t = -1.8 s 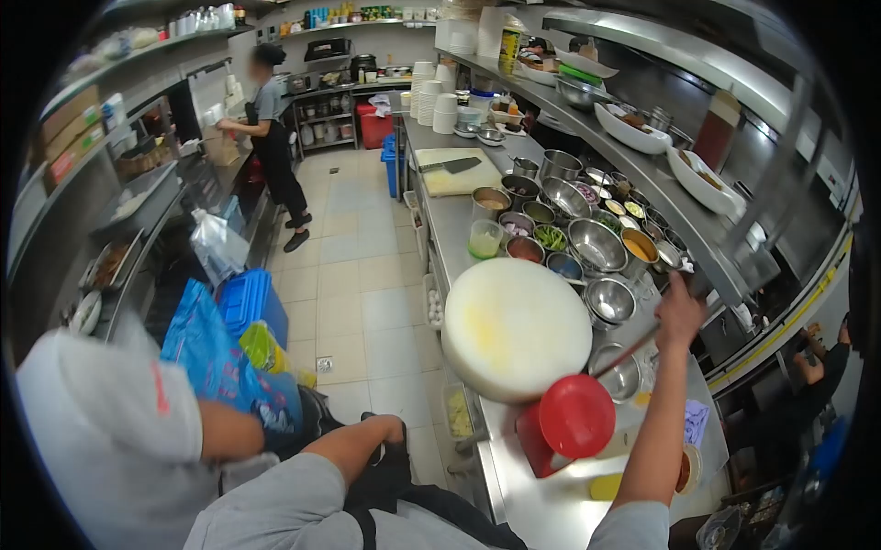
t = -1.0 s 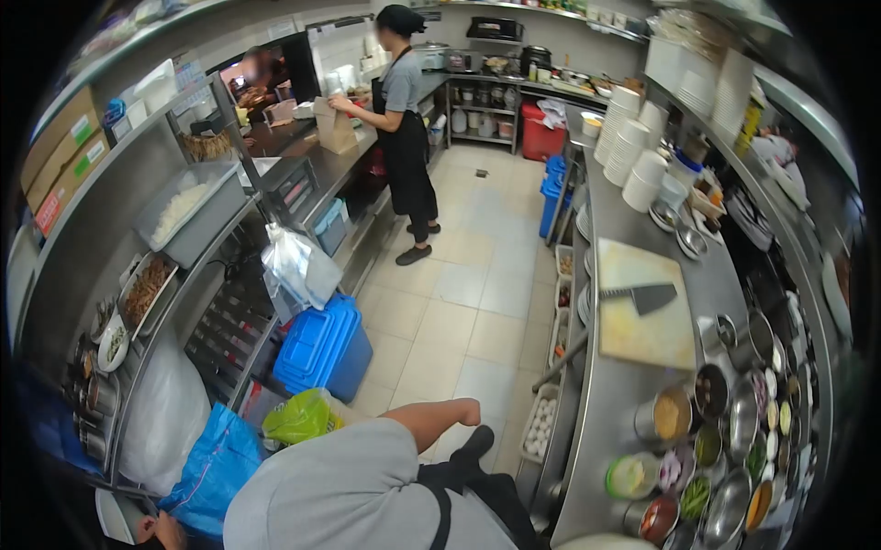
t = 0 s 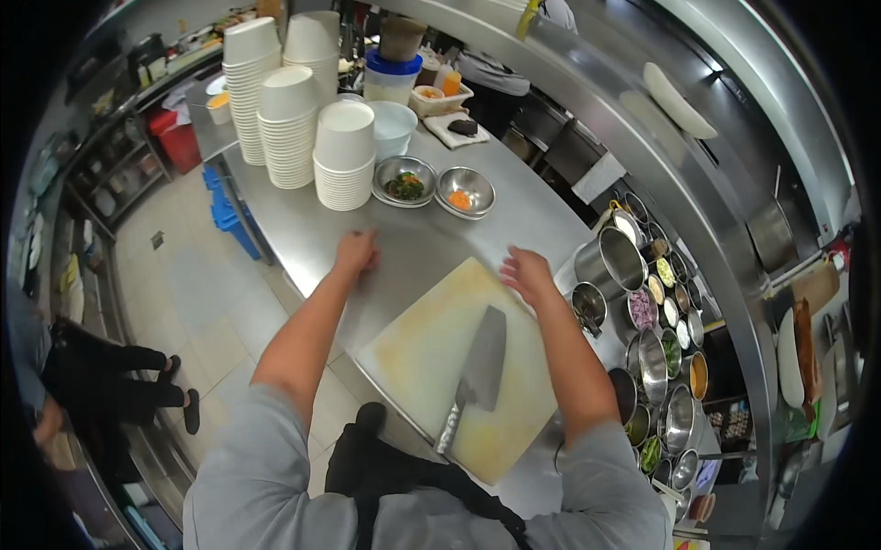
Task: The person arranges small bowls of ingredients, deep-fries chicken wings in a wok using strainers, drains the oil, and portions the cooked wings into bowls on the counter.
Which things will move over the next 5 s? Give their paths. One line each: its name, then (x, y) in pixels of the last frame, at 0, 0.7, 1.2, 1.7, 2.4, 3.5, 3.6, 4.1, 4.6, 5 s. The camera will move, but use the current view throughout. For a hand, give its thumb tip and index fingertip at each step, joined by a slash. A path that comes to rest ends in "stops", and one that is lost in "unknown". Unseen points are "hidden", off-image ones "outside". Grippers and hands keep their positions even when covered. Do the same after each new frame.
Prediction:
steel bowl of chopped greens on a white dish: (405, 180) (407, 188) (492, 325) (653, 517) outside outside outside (719, 516) (733, 456) (716, 449)
steel bowl of diced carrots on a white dish: (465, 192) (481, 199) (624, 453) outside outside (714, 549) (717, 546) (738, 502) (752, 448) (748, 419)
left hand: (372, 227)/(371, 243) (395, 201)/(399, 212) (466, 348)/(461, 347) (643, 531)/(640, 521) outside outside outside (716, 524)/(713, 521) (730, 469)/(728, 465) (717, 458)/(714, 456)
right hand: (512, 251)/(513, 252) (490, 224)/(488, 225) (626, 470)/(620, 468) outside outside outside outside (738, 507)/(736, 506) (753, 448)/(751, 447) (749, 416)/(747, 415)

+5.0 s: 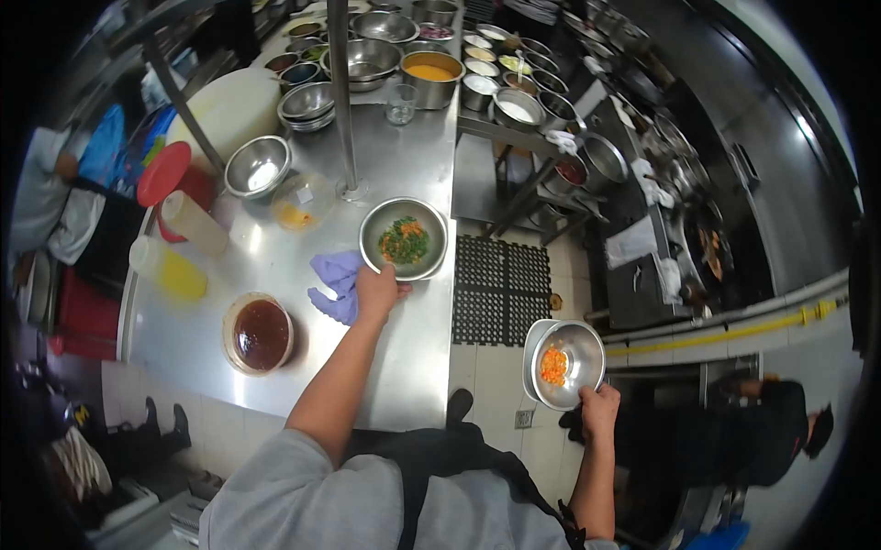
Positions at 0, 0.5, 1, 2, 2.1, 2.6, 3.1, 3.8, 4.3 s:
steel bowl of chopped greens on a white dish: (403, 239) (389, 228) (389, 228) (389, 229) (392, 228) (373, 271) (362, 336) (371, 309) (371, 309)
steel bowl of diced carrots on a white dish: (566, 364) (535, 219) (423, 153) (411, 163) (408, 166) (401, 189) (377, 239) (370, 239) (370, 239)
purple cloth: (336, 283) (339, 276) (319, 262) (324, 150) stops
left hand: (390, 265)/(396, 272) (372, 279)/(364, 278) (322, 271)/(306, 256) (357, 266)/(357, 274) (367, 262)/(372, 266) (335, 292)/(338, 293) (324, 361)/(322, 360) (334, 306)/(319, 314) (226, 182)/(223, 191)
right hand: (584, 392)/(579, 387) (556, 236)/(551, 237) (449, 161)/(449, 164) (435, 151)/(433, 152) (432, 155)/(430, 155) (428, 178)/(428, 178) (401, 220)/(401, 219) (372, 139)/(368, 132) (382, 180)/(389, 177)

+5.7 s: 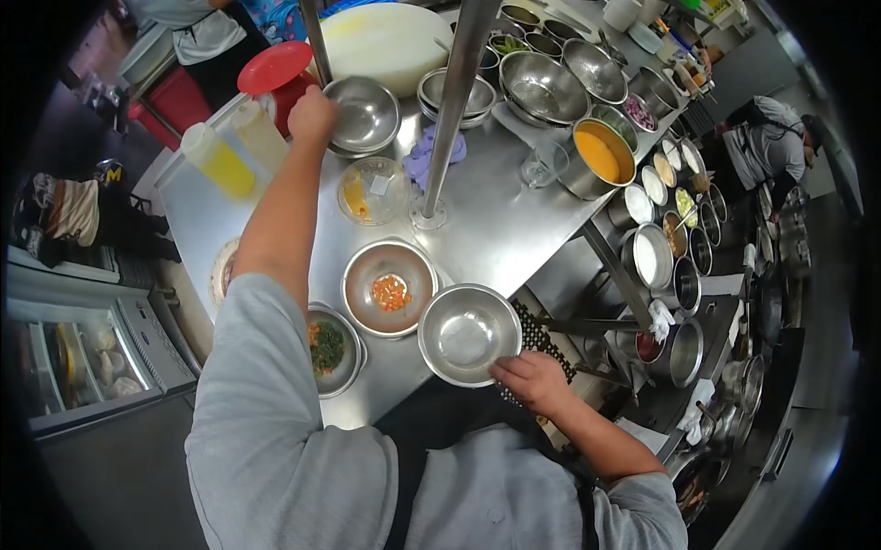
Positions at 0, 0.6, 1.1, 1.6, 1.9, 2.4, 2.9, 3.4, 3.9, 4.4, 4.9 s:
empty steel bowl: (469, 334) (523, 272) (632, 392) (694, 397) (694, 397) hidden hidden hidden hidden hidden hidden
empty steel bowl: (358, 114) (343, 211) (612, 393) (689, 374) (707, 404) (712, 437) (705, 431) (704, 429) (706, 431) (724, 442) (742, 433)
steel ladle with wooden handle: hidden hidden (711, 422) (711, 422) (721, 421) (749, 449) (743, 453) (727, 463) (731, 461) (729, 464) (715, 450)
left hand: (327, 102)/(317, 101) (296, 201)/(300, 202) (637, 386)/(633, 390) (701, 378)/(696, 380) (723, 387)/(719, 390) (722, 422)/(717, 421) (715, 419)/(711, 415) (714, 415)/(710, 412) (719, 425)/(718, 422) (736, 445)/(738, 443) (756, 430)/(756, 428)
right hand: (509, 381)/(496, 366) (554, 339)/(551, 323) (631, 449)/(636, 443) (700, 414)/(696, 416) (720, 408)/(715, 410) (741, 455)/(740, 457) (745, 465)/(744, 468) (726, 482)/(723, 480) (720, 483)/(721, 481) (712, 479)/(713, 480) (705, 457)/(710, 459)

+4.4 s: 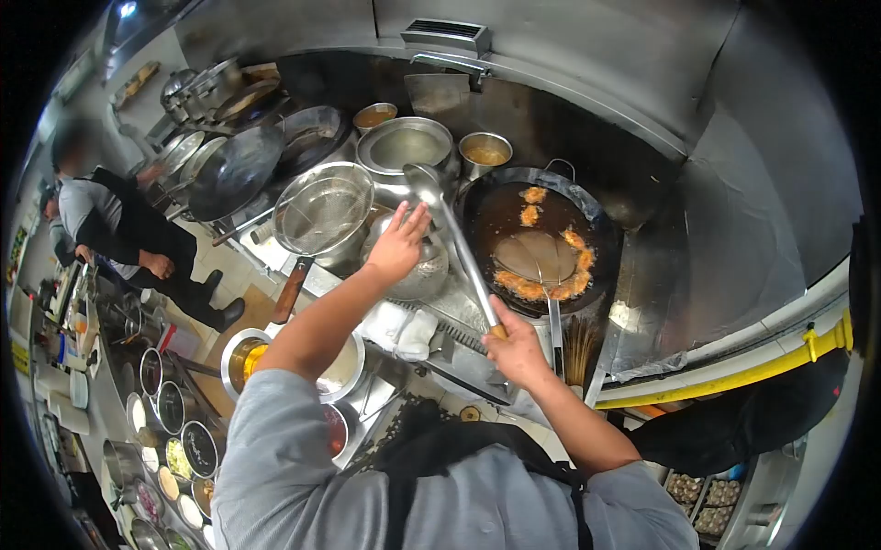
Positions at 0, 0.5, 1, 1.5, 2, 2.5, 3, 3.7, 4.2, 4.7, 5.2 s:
empty steel bowl: hidden hidden hidden (381, 506) outside outside outside outside outside outside outside
empty steel bowl: (417, 264) (391, 231) (367, 259) (336, 538) outside outside outside outside outside outside outside
steel ladle with wooden handle: (456, 241) (439, 269) (390, 292) stops
left hand: (416, 241)/(413, 230) (372, 211)/(370, 209) (381, 258)/(382, 233) outside outside outside unknown
right hand: (483, 340)/(489, 308) (445, 335)/(451, 303) (388, 360)/(389, 337) (356, 484)/(347, 482) outside outside outside outside outside outside outside

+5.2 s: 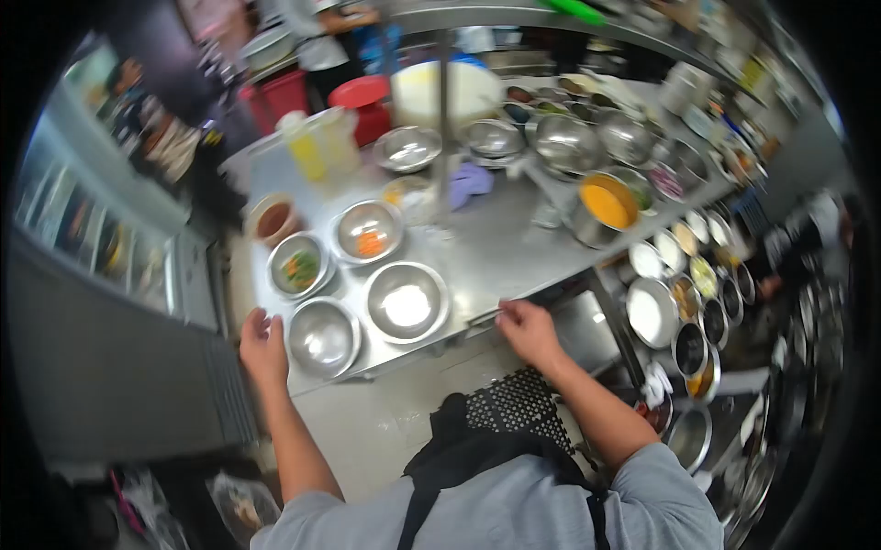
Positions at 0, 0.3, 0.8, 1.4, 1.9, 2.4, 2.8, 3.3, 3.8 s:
left hand: (281, 320)/(263, 309) (530, 370)/(534, 346) (666, 527)/(676, 522) (680, 536)/(681, 536) (674, 516)/(673, 513) (636, 495)/(635, 485) (625, 481)/(626, 472) (621, 476)/(617, 472) (627, 459)/(618, 456)
right hand: (500, 321)/(503, 307) (630, 479)/(638, 468) outside outside outside outside outside outside outside

